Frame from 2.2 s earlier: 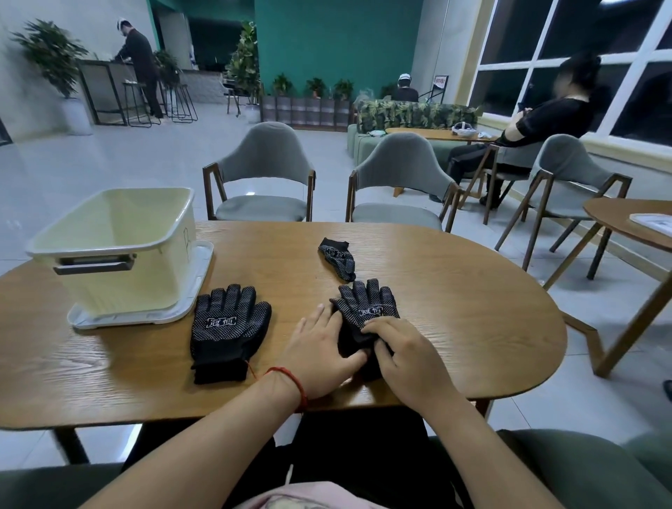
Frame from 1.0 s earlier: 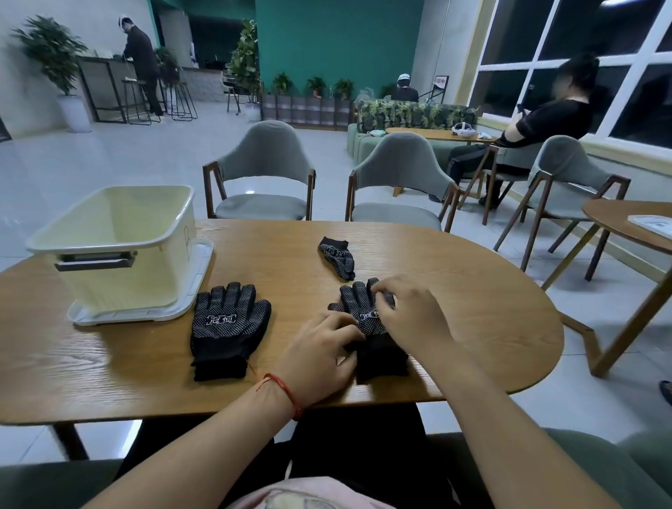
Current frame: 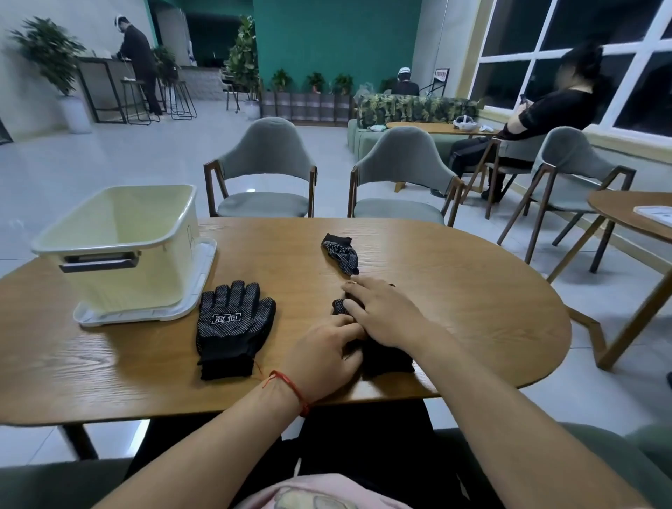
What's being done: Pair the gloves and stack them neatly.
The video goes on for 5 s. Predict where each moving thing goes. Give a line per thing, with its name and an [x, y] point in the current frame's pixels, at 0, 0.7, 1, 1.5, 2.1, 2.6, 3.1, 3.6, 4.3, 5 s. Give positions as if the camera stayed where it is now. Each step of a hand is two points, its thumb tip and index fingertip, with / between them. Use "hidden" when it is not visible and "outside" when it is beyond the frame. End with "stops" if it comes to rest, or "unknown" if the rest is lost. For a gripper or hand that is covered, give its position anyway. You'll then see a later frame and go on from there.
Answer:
black dotted glove: [380, 341] [374, 331] [369, 320] stops
black dotted glove: [340, 254] [340, 254] [333, 248] [317, 258] [305, 268] [301, 243] [267, 239] [224, 260] [230, 311] [232, 316]
left hand: [360, 349]/[369, 342] [316, 317]/[326, 310] [316, 319]/[326, 309] [317, 322]/[328, 311] [320, 321]/[329, 311] [323, 322]/[331, 311] [239, 256]/[270, 265] [220, 243]/[244, 246] [206, 254]/[246, 273] [228, 270]/[238, 267]
right hand: [347, 298]/[342, 285] [343, 297]/[353, 285] [346, 265]/[342, 270] [347, 265]/[333, 251] [340, 280]/[337, 274] [318, 213]/[314, 214] [271, 212]/[259, 188] [233, 280]/[222, 271] [245, 331]/[230, 329] [241, 339]/[228, 337]

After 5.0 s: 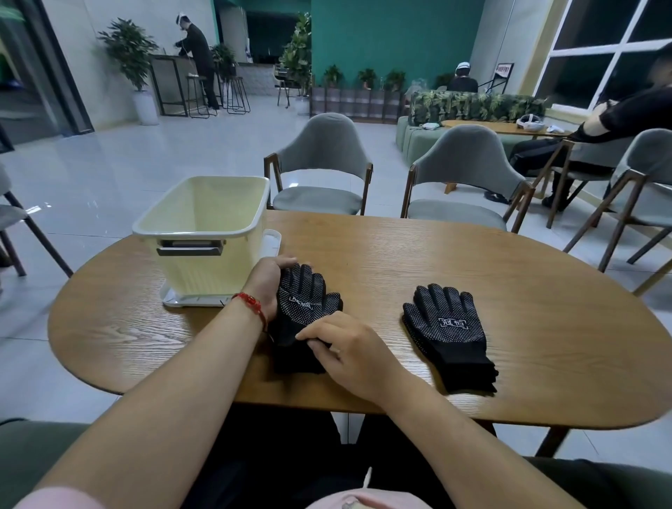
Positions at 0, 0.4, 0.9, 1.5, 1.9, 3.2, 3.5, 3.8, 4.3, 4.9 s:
black dotted glove: [450, 334] [450, 334] [450, 334] [441, 335] [442, 332] [422, 304] [404, 274] [392, 248] [381, 224] [371, 208]
black dotted glove: [304, 312] [304, 318] [305, 321] [309, 321] [313, 325] [321, 302] [321, 264] [325, 236] [326, 214] [323, 197]
left hand: [300, 265]/[308, 263] [290, 270]/[309, 251] [294, 272]/[302, 250] [337, 300]/[321, 276] [332, 284]/[316, 268] [347, 306]/[328, 279] [344, 274]/[329, 252] [345, 254]/[332, 233] [342, 234]/[331, 216] [337, 214]/[330, 200]
right hand: [316, 336]/[303, 333] [313, 341]/[302, 337] [352, 305]/[342, 297] [415, 306]/[422, 286] [413, 304]/[422, 282] [393, 303]/[400, 280] [382, 281]/[384, 259] [374, 256]/[375, 239] [368, 233]/[367, 219] [359, 214]/[360, 203]

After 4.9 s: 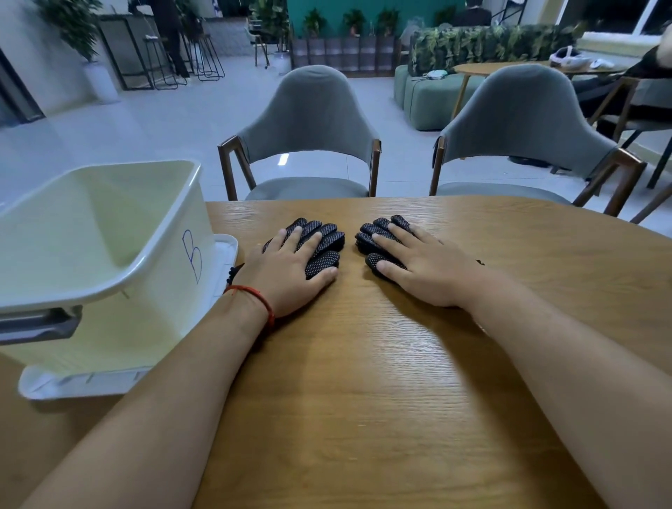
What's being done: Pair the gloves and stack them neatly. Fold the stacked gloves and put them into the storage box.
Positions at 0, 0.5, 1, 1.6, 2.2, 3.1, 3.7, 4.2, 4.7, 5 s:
black dotted glove: [401, 250] [407, 250] [408, 250] [410, 252] [411, 265] [366, 304] [369, 321] [376, 350] [377, 354] [379, 357]
black dotted glove: [302, 254] [299, 256] [306, 256] [350, 296] [383, 371] [393, 393] [385, 396] [378, 436] stops
left hand: [336, 265]/[319, 229] [292, 280]/[285, 270] [294, 257]/[279, 269] [376, 321]/[345, 332] [373, 379]/[372, 358] [385, 391]/[367, 327] [360, 410]/[345, 332] [361, 400]/[347, 327] stops
right hand: [378, 261]/[375, 231] [440, 269]/[431, 256] [438, 264]/[435, 265] [426, 280]/[420, 268] [429, 252]/[415, 237] [391, 314]/[375, 275] [388, 369]/[387, 357] [405, 416]/[374, 391] [399, 416]/[376, 407] [398, 412]/[374, 403]

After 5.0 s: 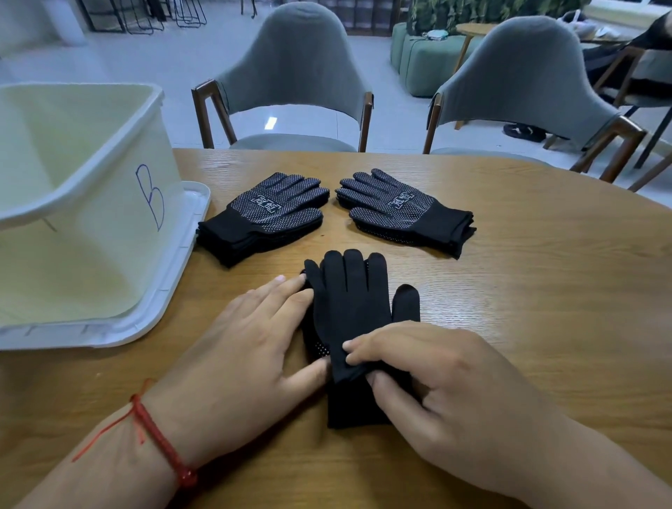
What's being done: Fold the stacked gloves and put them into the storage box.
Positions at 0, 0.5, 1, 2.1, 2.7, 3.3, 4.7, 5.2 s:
black dotted glove: [357, 312] [357, 315] [355, 325] [361, 332] [355, 337] [348, 345] [368, 341] [351, 337]
black dotted glove: [352, 399] [352, 400] hidden [360, 343] [355, 337] [348, 345] [368, 341] [351, 337]
left hand: [332, 358]/[324, 281] [321, 358]/[334, 337] [313, 362]/[326, 345] [343, 355]/[349, 334] [326, 346]/[314, 299] [324, 333]/[337, 311] [346, 333]/[364, 311] [321, 322]/[350, 303]
right hand: [375, 370]/[349, 360] [379, 372]/[354, 371] [375, 415]/[359, 400] [383, 357]/[372, 320] [378, 344]/[381, 291] [390, 344]/[342, 326] [389, 330]/[382, 296] [414, 312]/[410, 300]

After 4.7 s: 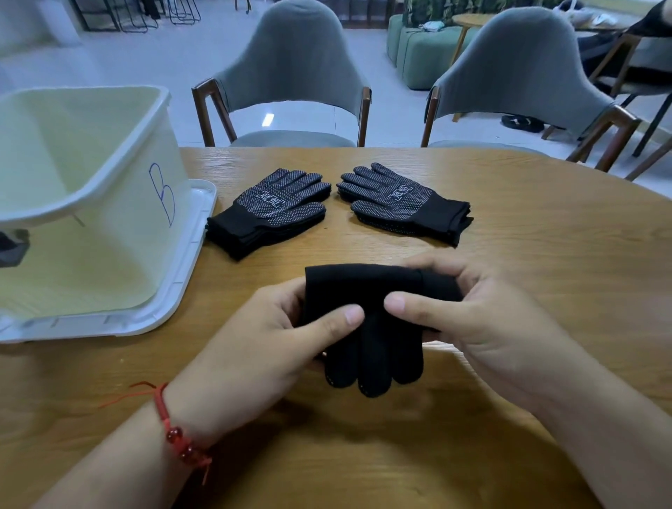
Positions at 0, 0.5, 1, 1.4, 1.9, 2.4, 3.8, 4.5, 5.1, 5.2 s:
black dotted glove: [374, 315] [360, 309] [357, 309] [355, 279] [128, 139] outside [122, 193] [96, 183] stops
black dotted glove: [374, 315] [360, 309] [357, 309] [355, 279] [128, 139] outside [122, 193] [96, 183] stops
left hand: [352, 314]/[368, 295] [329, 305]/[355, 286] [340, 288]/[339, 315] [339, 279]/[324, 243] [56, 117]/[59, 87] outside outside [45, 173]/[76, 138] [263, 202]/[273, 178] [267, 210]/[275, 192]
right hand: [392, 310]/[385, 279] [414, 294]/[411, 282] [397, 293]/[386, 300] [365, 279]/[422, 270] [186, 132]/[204, 102] outside [124, 169]/[133, 186] [122, 109]/[108, 121] [344, 169]/[328, 166] [368, 187]/[350, 181]

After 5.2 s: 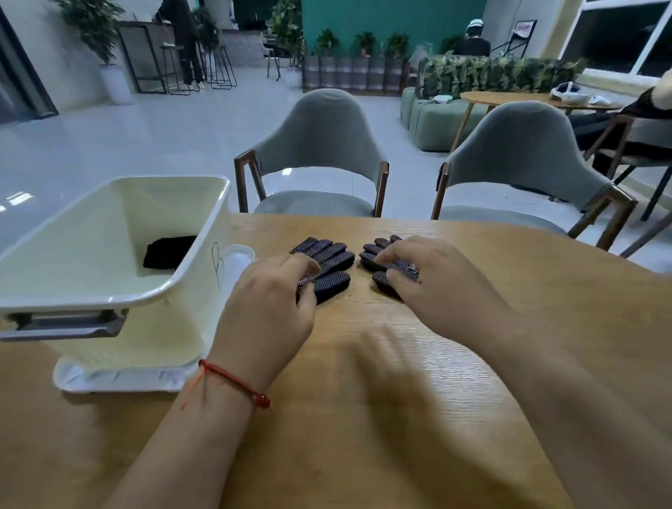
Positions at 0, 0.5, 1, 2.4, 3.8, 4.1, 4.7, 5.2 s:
black dotted glove: [315, 271] [306, 272] [304, 273] [357, 336] [381, 378] [381, 377] [383, 393] [381, 410]
black dotted glove: [395, 265] [418, 270] [416, 274] [416, 279] [372, 320] [372, 317] [374, 339] [375, 346]
left hand: [307, 287]/[314, 272] [287, 301]/[291, 286] [281, 294]/[282, 288] [378, 344]/[375, 349] [378, 381]/[349, 320] [370, 383]/[352, 324] [375, 386]/[360, 326] [371, 387]/[355, 315]
right hand: [391, 270]/[376, 263] [421, 302]/[409, 294] [441, 302]/[418, 295] [437, 299]/[427, 288] [390, 358]/[378, 308] [386, 346]/[386, 332] [390, 360]/[374, 356] [399, 377]/[384, 379]

